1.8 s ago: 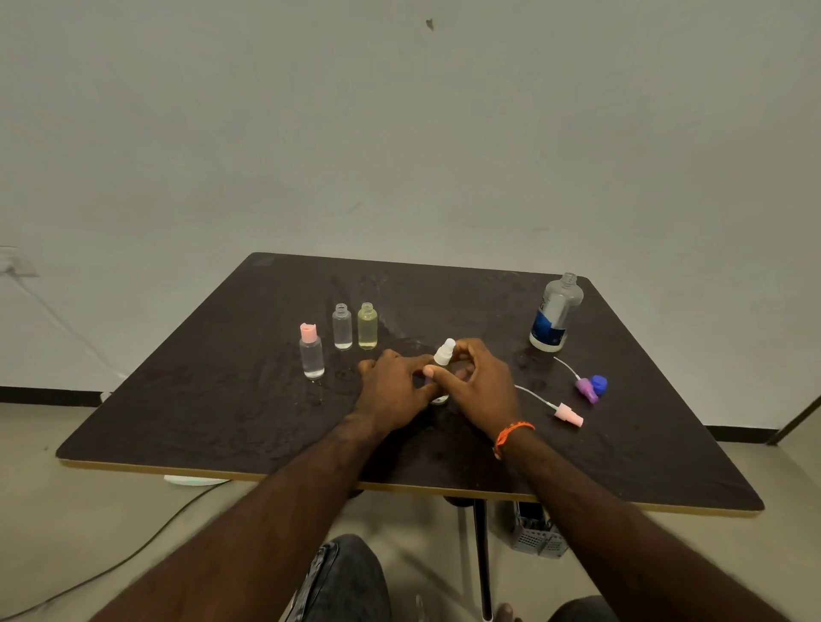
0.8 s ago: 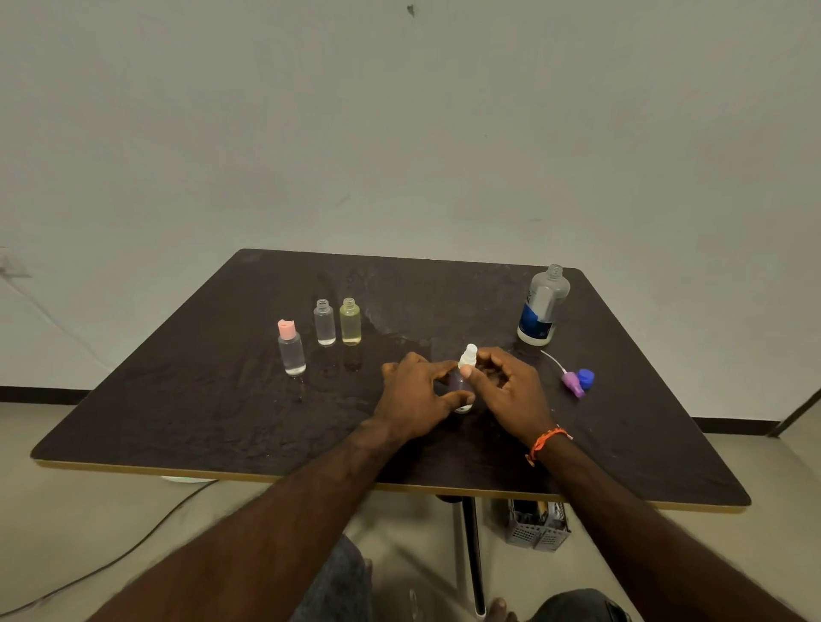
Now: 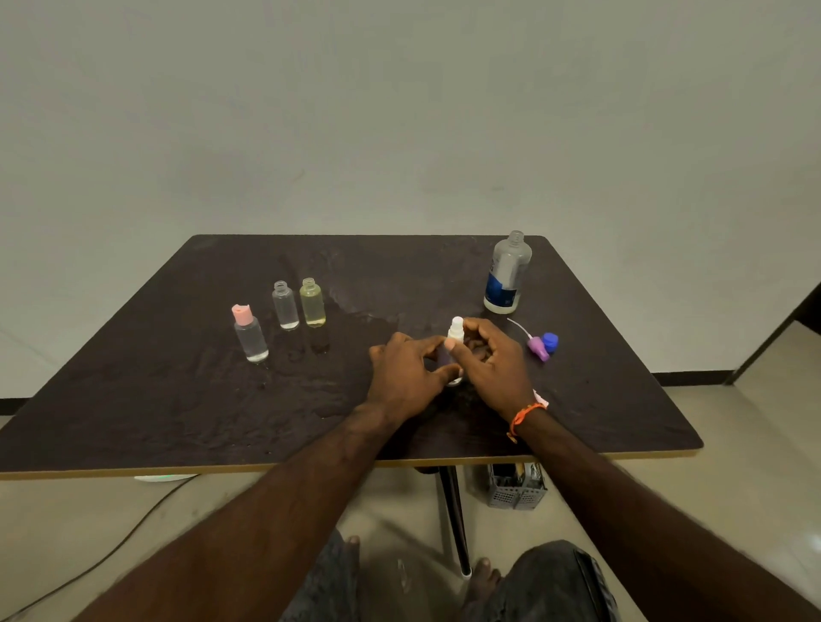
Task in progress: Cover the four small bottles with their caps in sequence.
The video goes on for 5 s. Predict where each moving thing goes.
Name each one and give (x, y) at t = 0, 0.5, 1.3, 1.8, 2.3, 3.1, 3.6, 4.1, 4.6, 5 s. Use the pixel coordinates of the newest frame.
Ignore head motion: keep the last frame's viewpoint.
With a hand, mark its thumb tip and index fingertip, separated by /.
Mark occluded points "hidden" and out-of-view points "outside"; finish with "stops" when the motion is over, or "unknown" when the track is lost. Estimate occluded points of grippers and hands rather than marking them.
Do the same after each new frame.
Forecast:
small purple-tinted bottle: (450, 363) (453, 362) (452, 362) (452, 361) (452, 362) (445, 358) (445, 358) (434, 360) (303, 348) (282, 343)
white spray cap: (457, 330) (459, 329) (458, 329) (458, 329) (457, 330) (451, 328) (450, 327) (436, 327) (297, 316) (277, 311)
left hand: (457, 360)/(453, 336) (461, 359)/(453, 341) (461, 360)/(452, 341) (462, 360)/(450, 339) (461, 360)/(450, 337) (455, 356)/(441, 344) (456, 355)/(443, 339) (437, 353)/(427, 343) (300, 339)/(297, 335) (278, 346)/(267, 322)
right hand: (450, 340)/(455, 327) (446, 337)/(459, 327) (451, 339)/(463, 331) (451, 338)/(463, 331) (452, 342)/(467, 338) (443, 334)/(452, 324) (441, 335)/(451, 329) (424, 344)/(434, 329) (296, 336)/(300, 321) (276, 329)/(281, 311)

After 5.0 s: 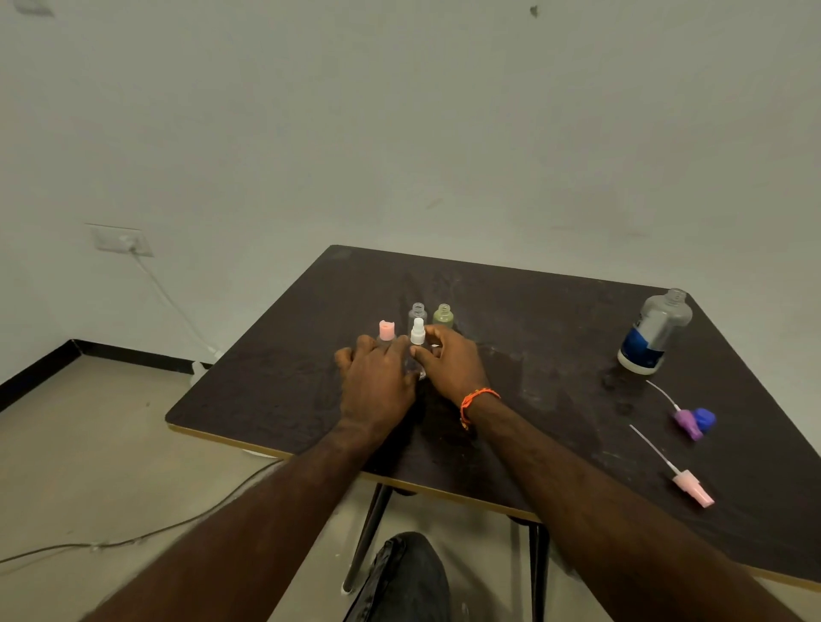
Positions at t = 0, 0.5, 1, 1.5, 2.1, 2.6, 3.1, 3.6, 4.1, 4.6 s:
small yellow-tinted bottle: (444, 319) (444, 319) (450, 323) (522, 393) (551, 413) (550, 414) (550, 413) (551, 418) stops
pink spray cap with tube: (693, 487) (693, 487) (693, 487) (693, 487) (683, 477) (674, 469) (623, 366) (566, 381) (561, 383) (563, 388)
left hand: (415, 366)/(406, 341) (447, 346)/(422, 288) (455, 355)/(454, 282) (522, 414)/(522, 341) (564, 435)/(547, 405) (565, 435)/(543, 406) (562, 436)/(544, 407) (562, 438)/(541, 411) (562, 435)/(545, 412) (560, 437)/(540, 425)
right hand: (414, 349)/(418, 332) (460, 338)/(467, 313) (447, 325)/(460, 289) (515, 391)/(553, 333) (628, 432)/(636, 401) (676, 475)/(672, 468) (630, 368)/(608, 352) (570, 392)/(560, 370) (561, 395)/(560, 383) (542, 403)/(571, 366)

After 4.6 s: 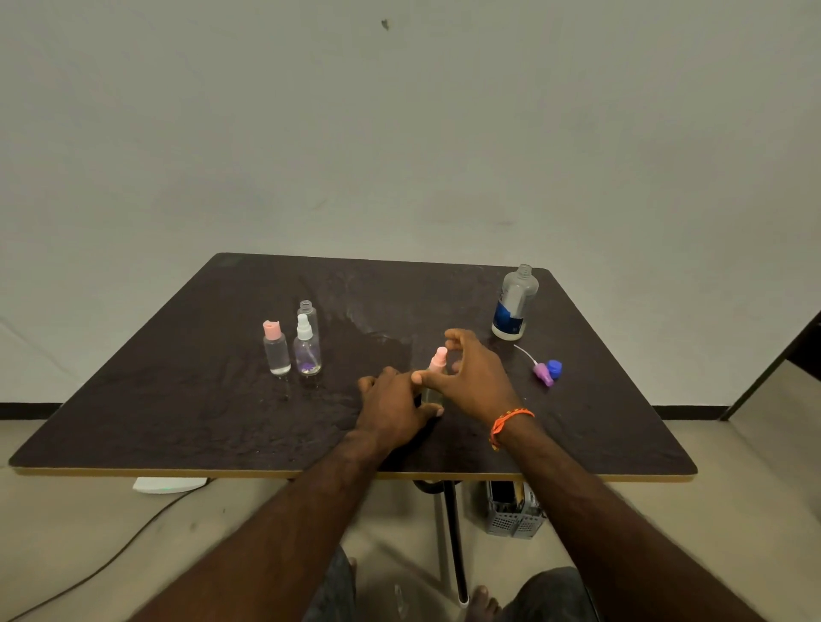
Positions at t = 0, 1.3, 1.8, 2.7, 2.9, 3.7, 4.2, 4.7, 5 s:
small yellow-tinted bottle: (432, 391) (433, 392) (432, 393) (358, 383) (287, 384) (241, 355) stops
pink spray cap with tube: (439, 359) (438, 359) (436, 359) (364, 351) (287, 353) (237, 327) stops
small clear bottle: (308, 315) (308, 315) (308, 315) (308, 315) (308, 315) (308, 315) (308, 315) (314, 318) (362, 321)
left hand: (441, 402)/(424, 395) (442, 402)/(424, 387) (442, 402)/(425, 388) (364, 389)/(350, 370) (292, 387)/(280, 365) (241, 363)/(234, 334) (273, 285)/(287, 268) (284, 292)/(311, 288) (342, 290)/(356, 277)
right hand: (417, 374)/(442, 339) (431, 369)/(448, 349) (426, 370)/(441, 347) (350, 363)/(353, 347) (277, 360)/(276, 349) (250, 335)/(246, 324) (324, 311)/(321, 297) (316, 323)/(318, 310) (361, 320)/(364, 308)

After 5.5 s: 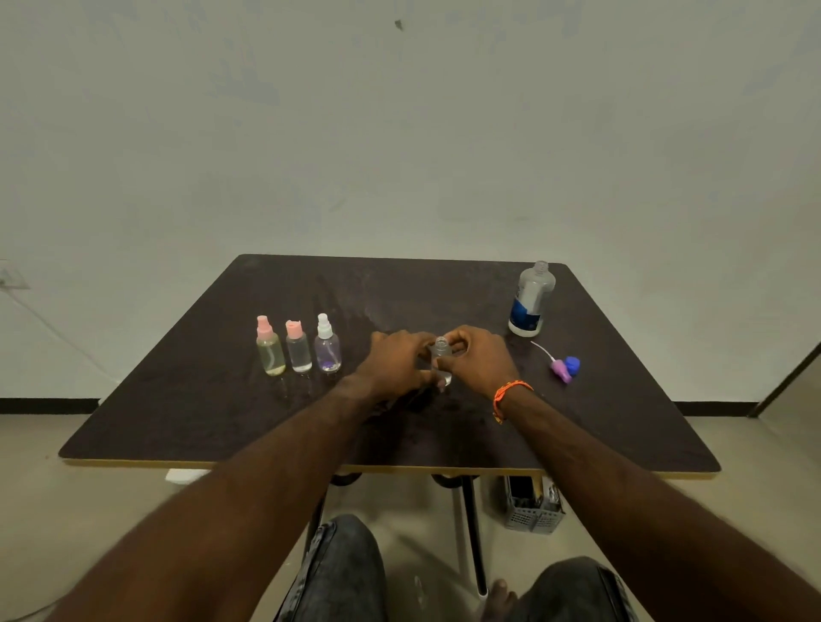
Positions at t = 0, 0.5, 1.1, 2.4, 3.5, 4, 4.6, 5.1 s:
purple spray cap with tube: (559, 369) hidden hidden (516, 340) (442, 337) stops
left hand: (444, 378)/(438, 349) (444, 374)/(434, 357) (442, 375)/(433, 357) (454, 366)/(439, 351) (451, 367)/(437, 359) stops
right hand: (436, 364)/(443, 349) (504, 354)/(499, 352) (547, 351)/(551, 354) (504, 340)/(508, 335) (439, 346)/(440, 344) (436, 349)/(443, 319) (428, 358)/(438, 321) (441, 347)/(444, 322)

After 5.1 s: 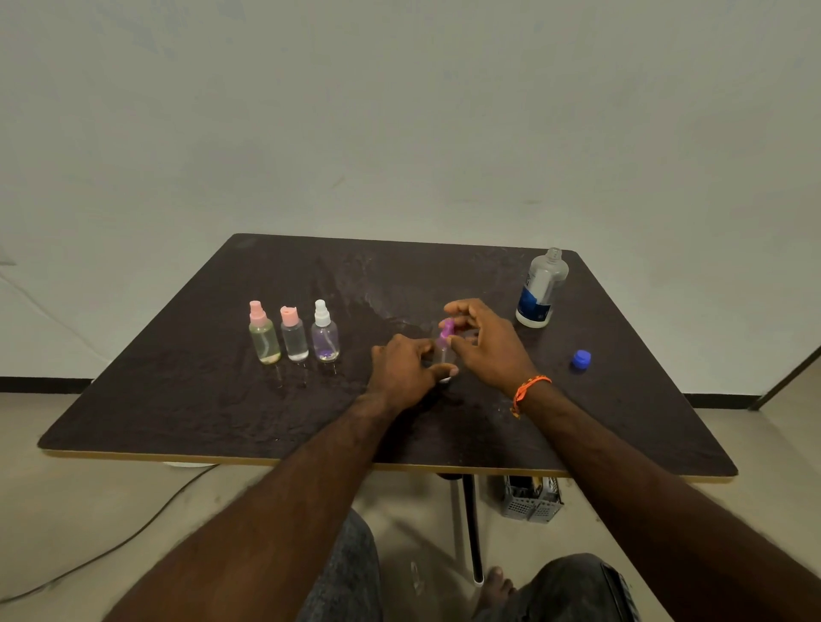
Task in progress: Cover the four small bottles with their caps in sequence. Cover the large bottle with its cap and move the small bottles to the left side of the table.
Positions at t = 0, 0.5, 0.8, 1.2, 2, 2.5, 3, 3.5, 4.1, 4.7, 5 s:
small clear bottle: (443, 360) (444, 361) (429, 358) (368, 347) (351, 339) stops
purple spray cap with tube: (446, 330) (448, 332) (434, 329) (367, 319) (350, 311) stops
large clear bottle with blue label: (540, 290) (540, 290) (540, 290) (540, 290) (540, 290) (543, 286) (531, 288) (499, 346) stops
blue screw cap: (581, 359) (581, 359) (581, 359) (581, 359) (581, 359) (581, 359) (581, 359) (581, 359) (579, 354) (529, 288) (505, 299)
left hand: (456, 362)/(442, 356) (454, 365)/(439, 362) (436, 375)/(422, 340) (368, 388)/(363, 334) (454, 366)/(440, 321) (536, 319)/(507, 261) (529, 300)/(522, 271) (503, 366)/(486, 318) (508, 370)/(481, 324) stops
right hand: (447, 338)/(450, 311) (452, 347)/(456, 319) (431, 349)/(435, 328) (363, 321)/(364, 330) (466, 322)/(472, 302) (541, 296)/(570, 267) (523, 286)/(547, 269) (489, 350)/(514, 324) (576, 361)/(573, 343) (530, 294)/(528, 277) (505, 304)/(499, 286)

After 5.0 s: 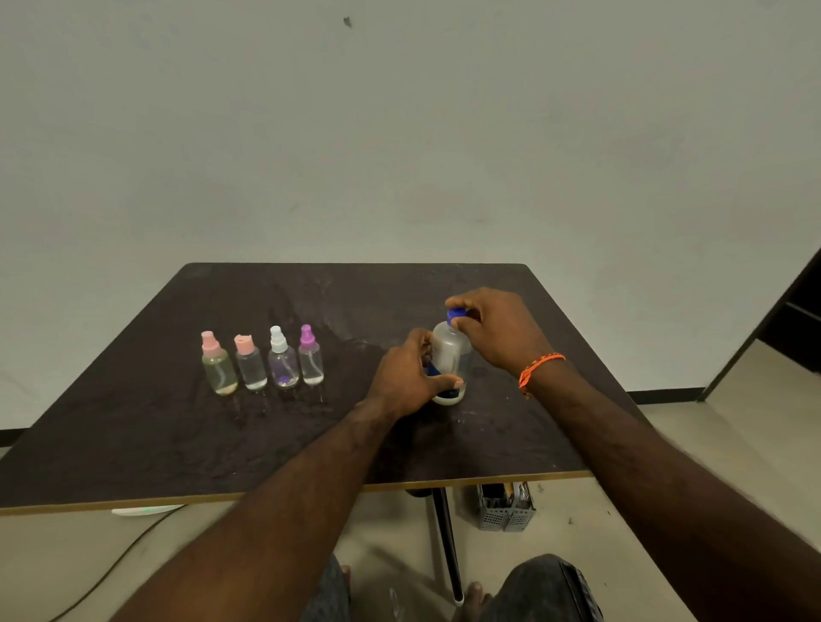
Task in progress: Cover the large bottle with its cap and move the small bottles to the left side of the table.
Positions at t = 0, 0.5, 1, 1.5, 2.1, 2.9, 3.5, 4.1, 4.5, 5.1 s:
pink spray cap with tube: (210, 342) (210, 342) (210, 342) (210, 342) (210, 342) (210, 342) (210, 342) (210, 342) (210, 342) (228, 337)
left hand: (462, 383)/(435, 344) (461, 383)/(434, 344) (459, 384)/(434, 345) (458, 386)/(434, 347) (458, 387)/(434, 343) (456, 388)/(433, 348) (454, 388)/(432, 348) (368, 411)/(351, 389) (239, 403)/(186, 370) (258, 370)/(259, 354)
right hand: (456, 319)/(450, 302) (452, 323)/(447, 301) (449, 324)/(448, 303) (453, 324)/(449, 302) (435, 321)/(463, 314) (450, 325)/(453, 304) (442, 320)/(462, 317) (367, 359)/(378, 345) (304, 393)/(336, 337) (280, 378)/(284, 353)

